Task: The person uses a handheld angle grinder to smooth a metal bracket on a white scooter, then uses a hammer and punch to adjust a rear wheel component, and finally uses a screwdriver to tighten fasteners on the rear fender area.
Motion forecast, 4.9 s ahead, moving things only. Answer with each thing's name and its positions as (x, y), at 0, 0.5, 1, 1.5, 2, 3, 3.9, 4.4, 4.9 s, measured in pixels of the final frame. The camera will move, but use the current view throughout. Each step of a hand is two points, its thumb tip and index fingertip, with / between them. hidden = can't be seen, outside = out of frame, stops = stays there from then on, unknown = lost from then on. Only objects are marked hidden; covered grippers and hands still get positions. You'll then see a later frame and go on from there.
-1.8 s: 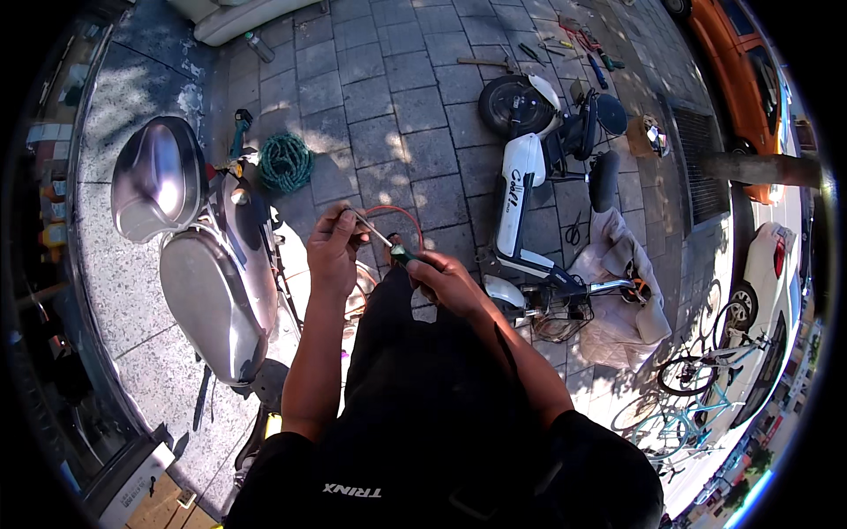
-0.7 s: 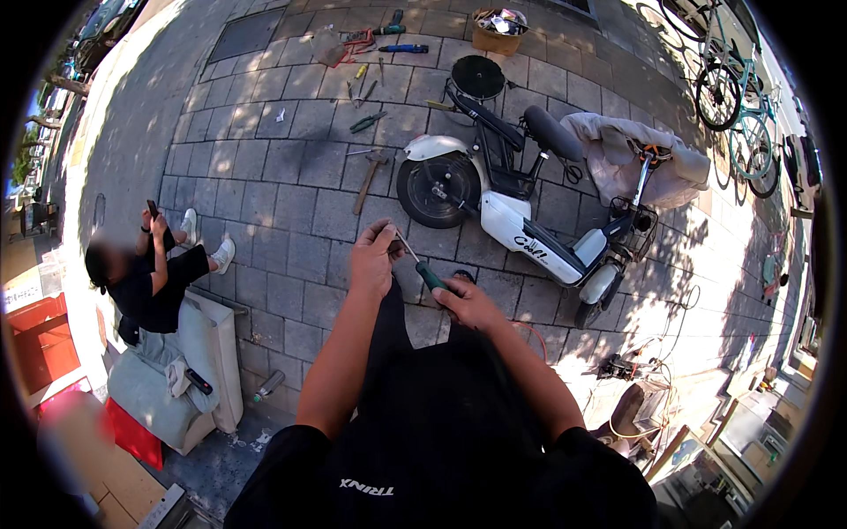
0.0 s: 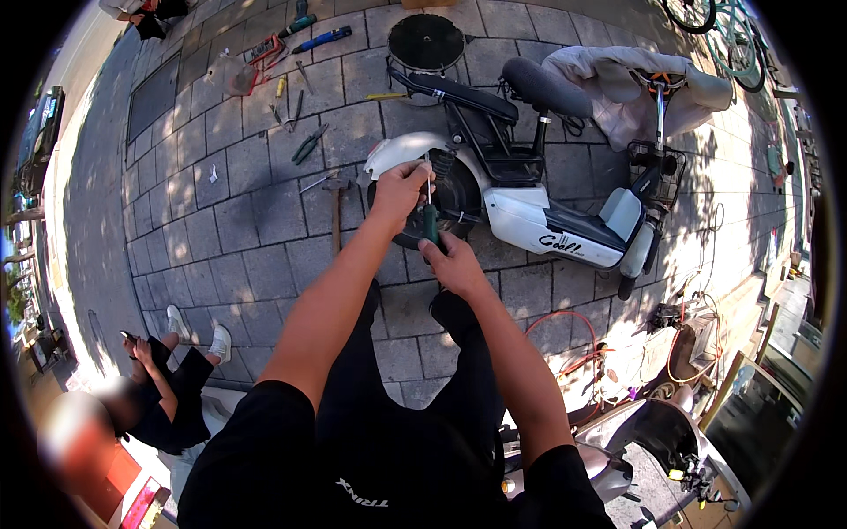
green-handled screwdriver: (430, 210) (428, 126) (431, 126) (435, 124) (436, 121) (432, 119) (425, 119) stops
left hand: (428, 166)/(432, 171) (437, 99)/(438, 100) (444, 97)/(445, 104) (448, 96)/(447, 101) (452, 93)/(451, 98) (449, 88)/(448, 97) (423, 133)/(410, 128) (423, 133)/(410, 123) (421, 129)/(411, 119)
right hand: (422, 243)/(427, 246) (418, 146)/(424, 154) (414, 143)/(423, 148) (419, 139)/(429, 145) (414, 141)/(429, 140) (405, 140)/(432, 137) (427, 109)/(429, 113) stops

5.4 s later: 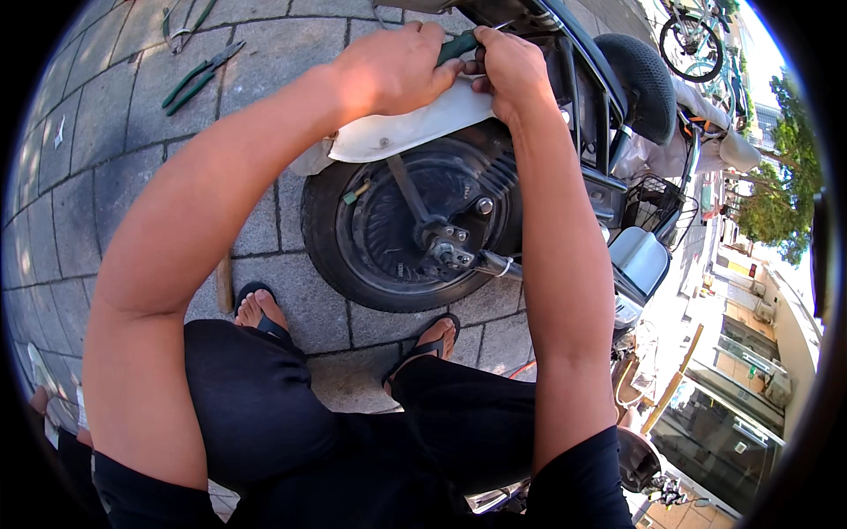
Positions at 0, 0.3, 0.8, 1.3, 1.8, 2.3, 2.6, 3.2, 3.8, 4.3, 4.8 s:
green-handled screwdriver: (467, 41) (470, 43) (472, 41) (486, 55) (491, 58) (487, 56) (487, 69) (473, 67) (473, 65) (475, 63) (484, 68)
left hand: (451, 65)/(426, 43) (456, 67)/(430, 46) (460, 65)/(433, 50) (477, 82)/(452, 63) (478, 101)/(456, 73) (474, 92)/(453, 68) (481, 95)/(457, 65) (468, 92)/(447, 73) (469, 89)/(443, 68) (470, 88)/(446, 67) (468, 105)/(453, 81)
right hand: (481, 30)/(469, 39) (486, 30)/(473, 41) (483, 31)/(476, 44) (493, 37)/(480, 44) (498, 38)/(487, 47) (494, 36)/(490, 48) (476, 51)/(473, 69) (472, 50)/(474, 64) (474, 48)/(480, 60) (479, 46)/(478, 57) (479, 55)/(470, 63)

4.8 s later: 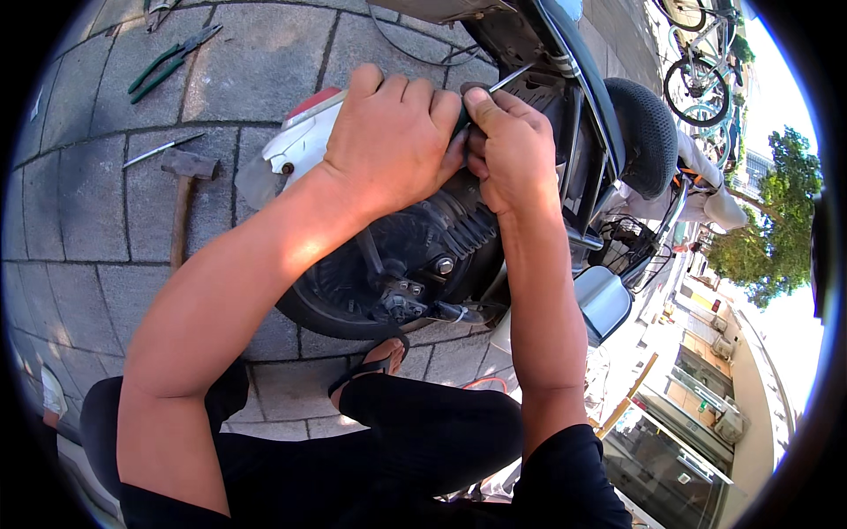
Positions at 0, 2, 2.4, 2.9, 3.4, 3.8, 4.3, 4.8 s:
green-handled screwdriver: (474, 103) (496, 104) (498, 94) (499, 94) (502, 103) (487, 116) (490, 88) (498, 85)
left hand: (448, 142)/(435, 114) (471, 140)/(471, 96) (467, 129)/(468, 93) (476, 129)/(468, 93) (470, 154)/(455, 110) (480, 133)/(473, 78) (508, 103)/(497, 55) (493, 102)/(487, 66)
right hand: (472, 86)/(459, 93) (490, 101)/(476, 105) (491, 89)/(475, 98) (494, 90)/(483, 99) (531, 73)/(504, 71) (542, 48)/(514, 59) (545, 42)/(516, 55) (531, 55)/(511, 73)

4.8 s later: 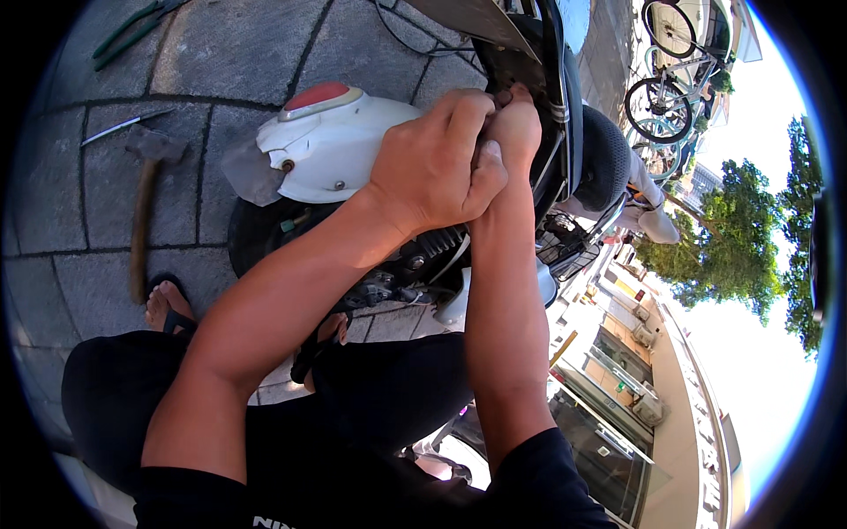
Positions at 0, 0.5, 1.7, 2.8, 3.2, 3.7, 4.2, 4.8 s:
green-handled screwdriver: (487, 116) (490, 113) hidden (504, 357) (531, 346) (446, 405) outside outside
left hand: (485, 144)/(489, 110) (490, 134)/(487, 107) (579, 294)/(582, 276) (574, 319)/(550, 322) (599, 297)/(579, 309) (510, 355)/(479, 357) outside outside
right hand: (521, 85)/(498, 99) (513, 82)/(487, 91) (615, 233)/(594, 252) (528, 339)/(518, 324) (526, 362)/(497, 339) (426, 424)/(404, 400) outside outside

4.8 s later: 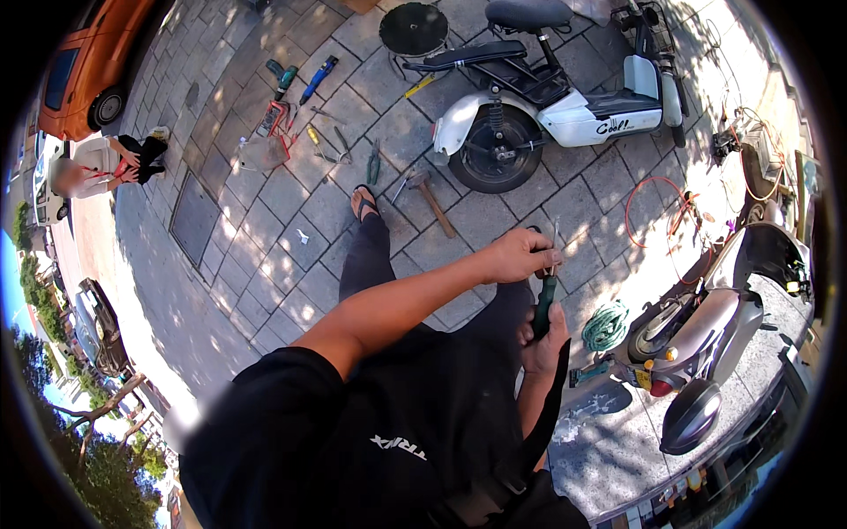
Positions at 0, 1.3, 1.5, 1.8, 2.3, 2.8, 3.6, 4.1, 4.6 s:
green-handled screwdriver: (549, 283) (449, 97) (448, 88) (450, 83) (453, 83) stops
left hand: (560, 256)/(555, 270) (451, 81)/(454, 81) (450, 71)/(454, 73) (449, 65)/(455, 67) (449, 61)/(456, 68) (451, 62)/(457, 67) (455, 62)/(460, 66) (444, 63)/(443, 53) (440, 49)/(435, 24)
right hand: (560, 306)/(542, 309) (458, 113)/(441, 109) (456, 102)/(442, 102) (461, 100)/(448, 103) (461, 99)/(453, 105) (463, 99)/(455, 106) (454, 94)/(463, 95) (452, 91)/(459, 93) (452, 90)/(455, 91)

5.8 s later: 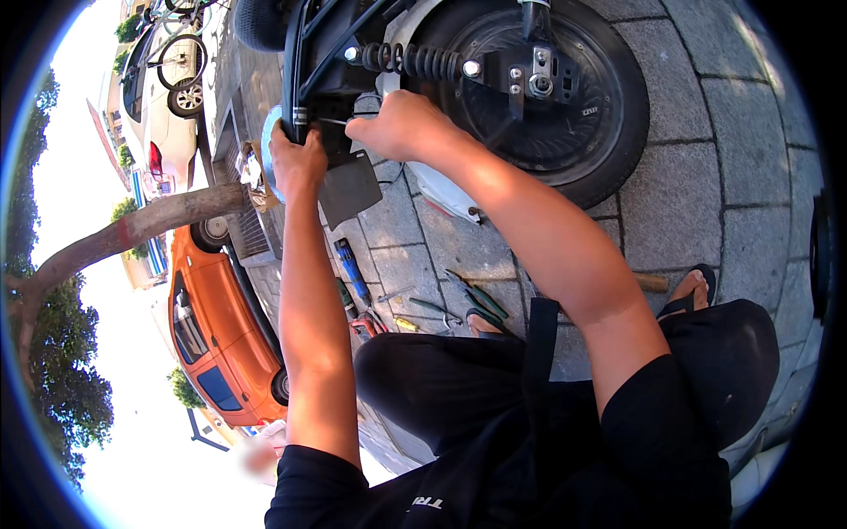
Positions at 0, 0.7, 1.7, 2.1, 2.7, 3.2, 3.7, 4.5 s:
left hand: (315, 126)/(279, 120) (313, 137)/(289, 131) (315, 138)/(292, 134) (310, 141)/(294, 139) (315, 137)/(295, 134) (320, 126)/(288, 130) stops
right hand: (356, 130)/(387, 129) (352, 133)/(381, 146) (379, 153)/(389, 150) (373, 159)/(386, 157) (384, 159)/(399, 153) (382, 147)/(395, 143) stops

